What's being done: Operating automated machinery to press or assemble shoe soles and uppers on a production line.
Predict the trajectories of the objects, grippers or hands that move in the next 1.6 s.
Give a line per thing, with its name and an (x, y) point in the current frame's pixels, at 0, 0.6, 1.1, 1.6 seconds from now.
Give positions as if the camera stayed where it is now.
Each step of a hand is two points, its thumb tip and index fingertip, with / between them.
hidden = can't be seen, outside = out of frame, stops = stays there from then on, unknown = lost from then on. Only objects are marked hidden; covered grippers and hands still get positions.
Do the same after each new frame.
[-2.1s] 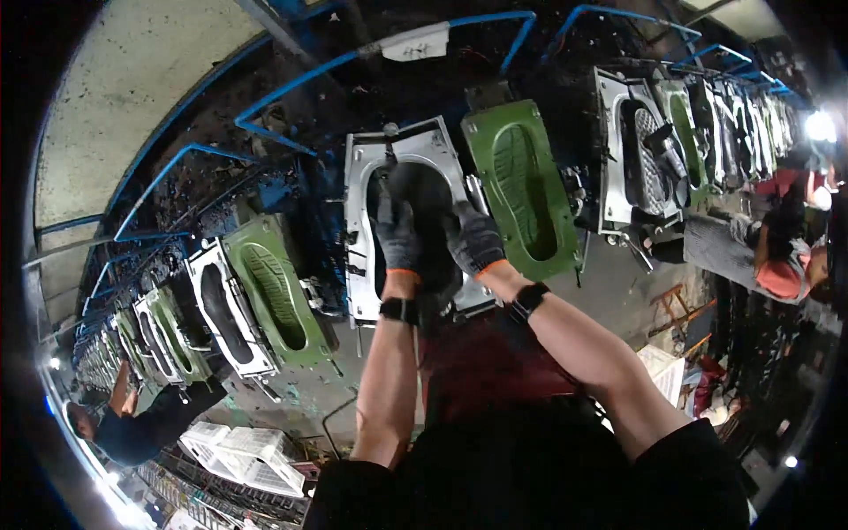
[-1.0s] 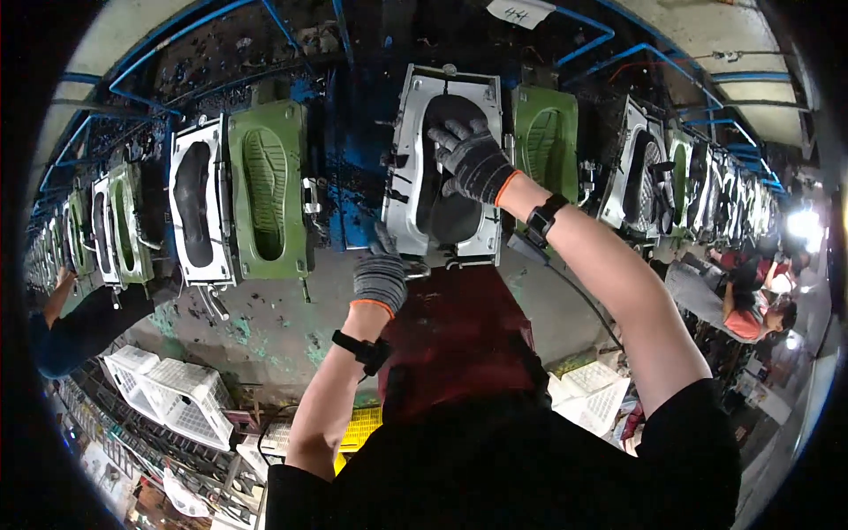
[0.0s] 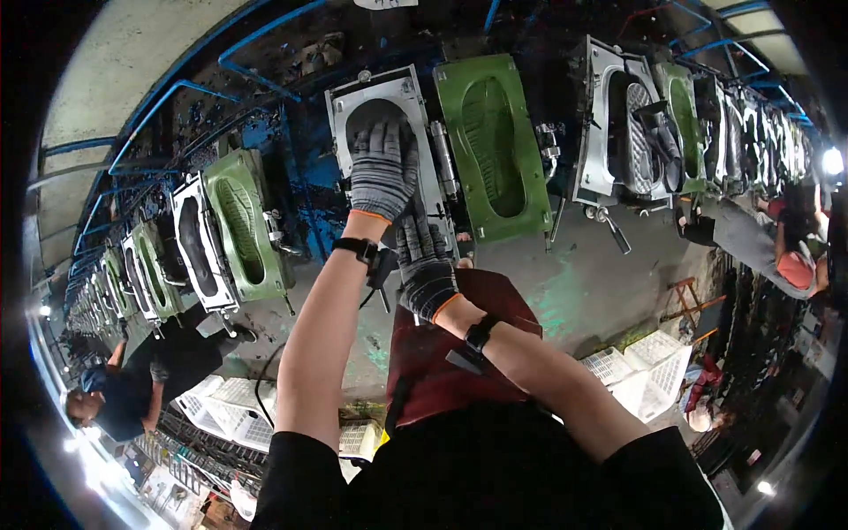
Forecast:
left hand: (411, 159)/(392, 130) (411, 138)/(389, 113) (333, 204)/(334, 200) (666, 199)/(664, 179)
right hand: (402, 275)/(406, 227) (447, 291)/(426, 272) (452, 291)/(453, 280) (675, 203)/(680, 199)

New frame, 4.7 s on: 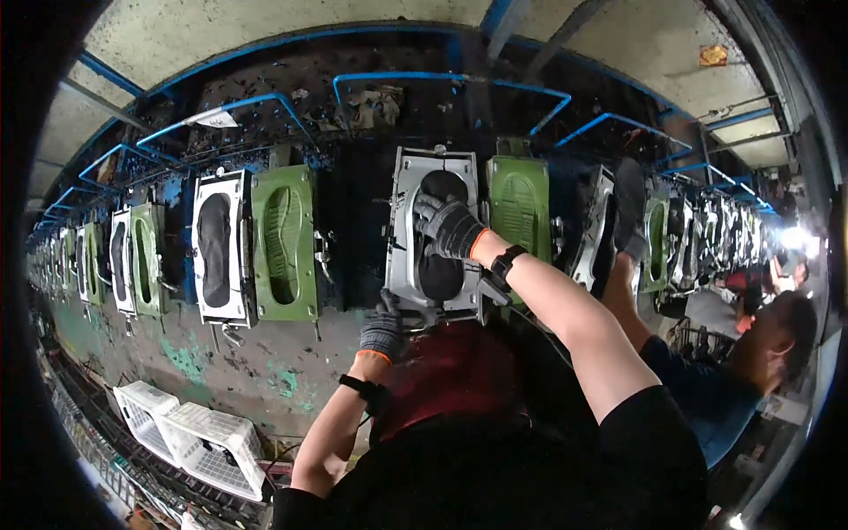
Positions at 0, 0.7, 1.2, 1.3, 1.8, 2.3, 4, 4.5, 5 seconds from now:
black sandal upper: (441, 238) (425, 228) (426, 246) (433, 245) (450, 231) (450, 231) hidden hidden hidden
left hand: (408, 327)/(383, 288) (461, 228)/(454, 194) (471, 226)/(455, 187) (460, 212)/(446, 181) (390, 245)/(388, 243) (430, 255)/(426, 243) (623, 372)/(624, 375) (652, 360)/(653, 363) (687, 311)/(686, 308)
right hand: (434, 248)/(420, 225) (426, 336)/(436, 288) (435, 354)/(428, 341) (439, 345)/(432, 329) (455, 337)/(440, 326) (514, 421)/(513, 417) (644, 430)/(638, 429) (671, 383)/(669, 386) (677, 393)/(674, 392)

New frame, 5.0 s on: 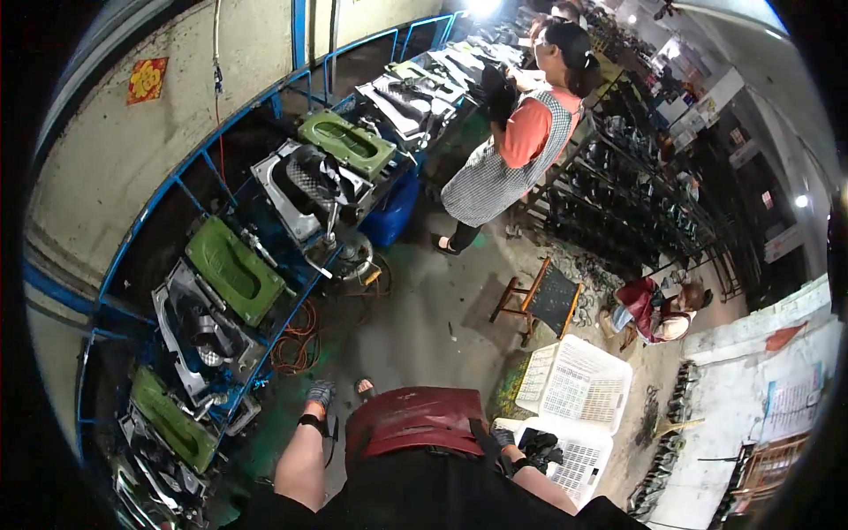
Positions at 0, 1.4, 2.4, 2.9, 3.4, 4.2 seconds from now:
black sandal upper: hidden (417, 89) (410, 109) (430, 102) (431, 103) (426, 116)
left hand: (333, 391)/(330, 386) (444, 116)/(431, 116) (421, 128)/(414, 132) (460, 133)/(453, 135) (459, 110)/(449, 101) (446, 124)/(437, 117)
right hand: (487, 451)/(484, 449) (473, 174)/(474, 179) (431, 128)/(430, 133) (441, 118)/(437, 121) (447, 124)/(442, 121) (449, 143)/(441, 143)

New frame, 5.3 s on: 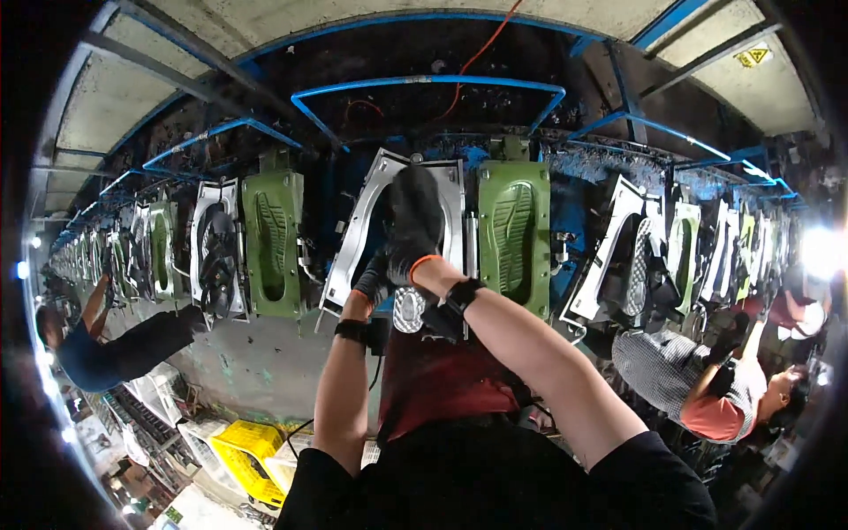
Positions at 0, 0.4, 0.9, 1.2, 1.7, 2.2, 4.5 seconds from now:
black sandal upper: (415, 212) (387, 264) (418, 220) (412, 242) (414, 255) (414, 258) (494, 247)
hinged silver mold frame: (355, 232) (355, 239) (355, 239) (355, 239) (349, 245) (388, 262) (388, 262)
left hand: (401, 260)/(403, 245) (382, 255)/(375, 249) (414, 197)/(401, 189) (401, 263)/(400, 244) (354, 332)/(315, 287) (386, 288)/(374, 267) (502, 309)/(499, 295)
right hand: (390, 241)/(394, 233) (396, 279)/(402, 272) (453, 248)/(459, 244) (420, 274)/(425, 268) (394, 281)/(377, 249) (402, 338)/(420, 294) (511, 363)/(511, 357)

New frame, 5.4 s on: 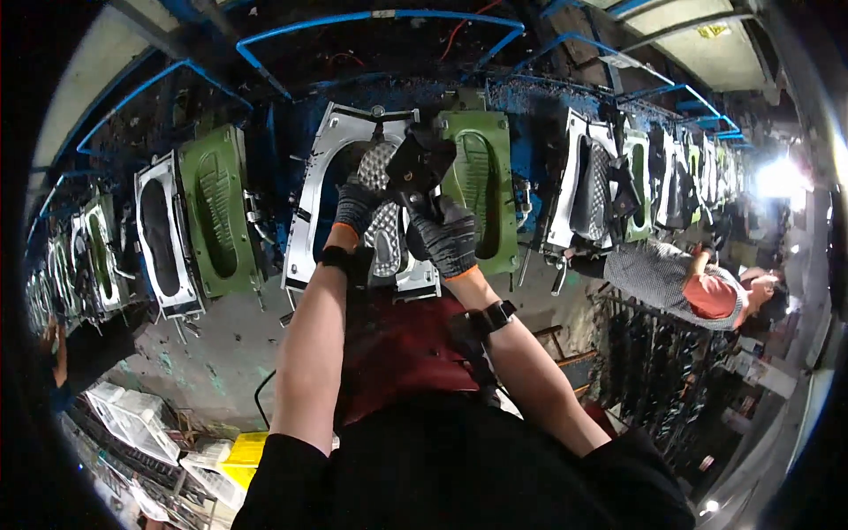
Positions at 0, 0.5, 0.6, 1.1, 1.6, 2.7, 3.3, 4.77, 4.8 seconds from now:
black sandal upper: (421, 170) (404, 187) (392, 227) (389, 242) (385, 203) (407, 209) (393, 194) (389, 214) (383, 213)
hinged silver mold frame: (310, 199) (350, 167) (355, 170) (331, 185) (331, 185) (347, 196) (366, 216) stops
patterned metal shoe last: (382, 209) (394, 270) (388, 282) hidden hidden hidden hidden hidden hidden
left hand: (391, 192)/(388, 160) (356, 288)/(358, 264) (347, 276)/(342, 253) (365, 212)/(364, 205) (372, 159)/(362, 152) (356, 310)/(314, 266) (373, 262)/(383, 241) (402, 169)/(408, 152) (396, 168)/(400, 150)
right hand: (420, 205)/(430, 209) (350, 257)/(346, 247) (364, 282)/(353, 275) (392, 220)/(399, 215) (395, 202)/(407, 206) (366, 209)/(356, 197) (409, 257)/(408, 246) (398, 294)/(398, 267) (395, 294)/(396, 266)

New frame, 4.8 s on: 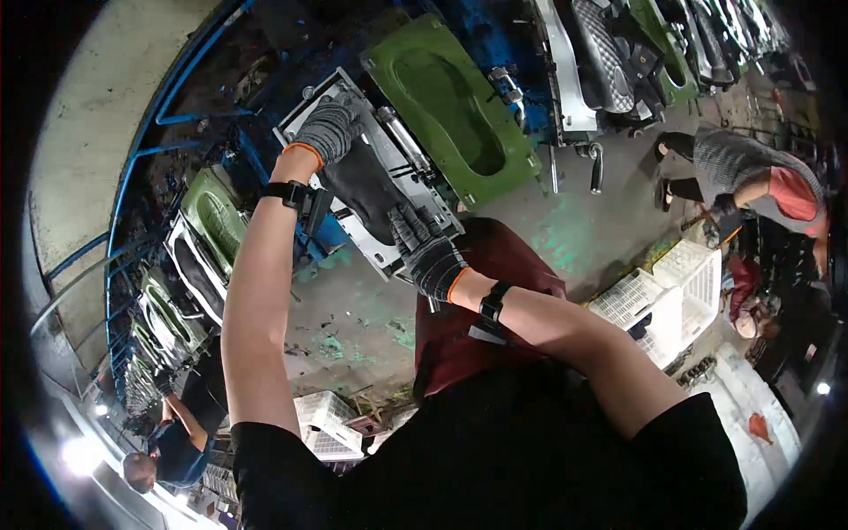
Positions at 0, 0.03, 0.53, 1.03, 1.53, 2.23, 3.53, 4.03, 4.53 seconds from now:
black sandal upper: (641, 64) (641, 64) (641, 64) (641, 64) (641, 64) (641, 64) (618, 48) (623, 13) (588, 77)
hinged silver mold frame: (563, 66) (563, 66) (563, 66) (563, 66) (563, 66) (563, 66) (563, 66) (563, 66) (548, 56)
patterned metal shoe last: (603, 56) (603, 56) (603, 56) (603, 56) (603, 56) (603, 56) (603, 56) (586, 38) (597, 150)
left hand: (355, 129)/(355, 109) (350, 131)/(348, 111) (374, 141)/(337, 116) (379, 134)/(343, 110) (403, 147)/(354, 119) (315, 184)/(296, 181) (640, 119)/(636, 110) (565, 6)/(563, 3) (572, 88)/(557, 83)
right hand: (406, 252)/(394, 225) (403, 253)/(391, 226) (402, 266)/(392, 227) (419, 274)/(402, 236) (427, 294)/(417, 240) (456, 280)/(436, 262) (651, 115)/(646, 97) (638, 40)/(645, 51) (586, 124)/(572, 117)

